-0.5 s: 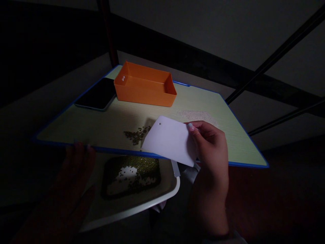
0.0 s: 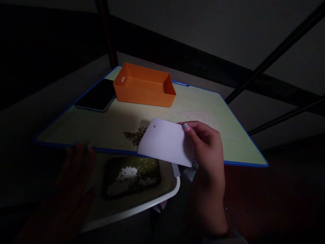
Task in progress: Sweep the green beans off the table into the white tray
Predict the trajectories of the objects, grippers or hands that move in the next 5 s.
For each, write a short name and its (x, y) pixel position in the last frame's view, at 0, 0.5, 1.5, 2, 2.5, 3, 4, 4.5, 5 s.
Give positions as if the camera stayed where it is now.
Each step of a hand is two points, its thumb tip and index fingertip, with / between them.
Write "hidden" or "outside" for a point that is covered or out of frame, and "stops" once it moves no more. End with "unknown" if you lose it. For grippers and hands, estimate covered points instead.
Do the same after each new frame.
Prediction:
white plastic scraper: (167, 142) (189, 133) (182, 133) (185, 135) (177, 137) (184, 140) (181, 139) stops
small pile of green beans: (136, 136) (142, 135) stops
right hand: (184, 127)/(178, 126) (207, 122)/(204, 122) (197, 122)/(194, 121) (202, 123)/(199, 123) (194, 123)/(190, 122) (198, 126)/(195, 126) (195, 126)/(193, 126) stops

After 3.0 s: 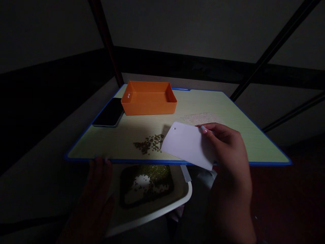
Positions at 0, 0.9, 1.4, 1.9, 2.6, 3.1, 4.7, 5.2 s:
white plastic scraper: (189, 144) (186, 144) (186, 145) (185, 144) (182, 142) (178, 142) (174, 141) (173, 141)
small pile of green beans: (150, 144) (148, 144) (148, 144) (148, 144) (147, 144) (145, 145) stops
right hand: (201, 129)/(198, 130) (198, 129)/(196, 130) (198, 130)/(196, 131) (196, 129)/(195, 130) (195, 128)/(192, 129) (193, 129)/(189, 128) (188, 128)/(184, 128) (186, 128)/(183, 129)

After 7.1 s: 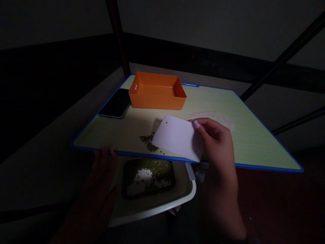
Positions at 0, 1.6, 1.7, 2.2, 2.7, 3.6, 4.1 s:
white plastic scraper: (179, 138) (177, 140) (177, 140) (177, 140) (174, 141) (173, 142) (172, 143)
right hand: (193, 124)/(189, 122) (192, 125)/(186, 124) (191, 126)/(186, 124) (191, 125)/(186, 125) (190, 126)/(183, 125) (188, 126)/(182, 125) (187, 126)/(180, 125)

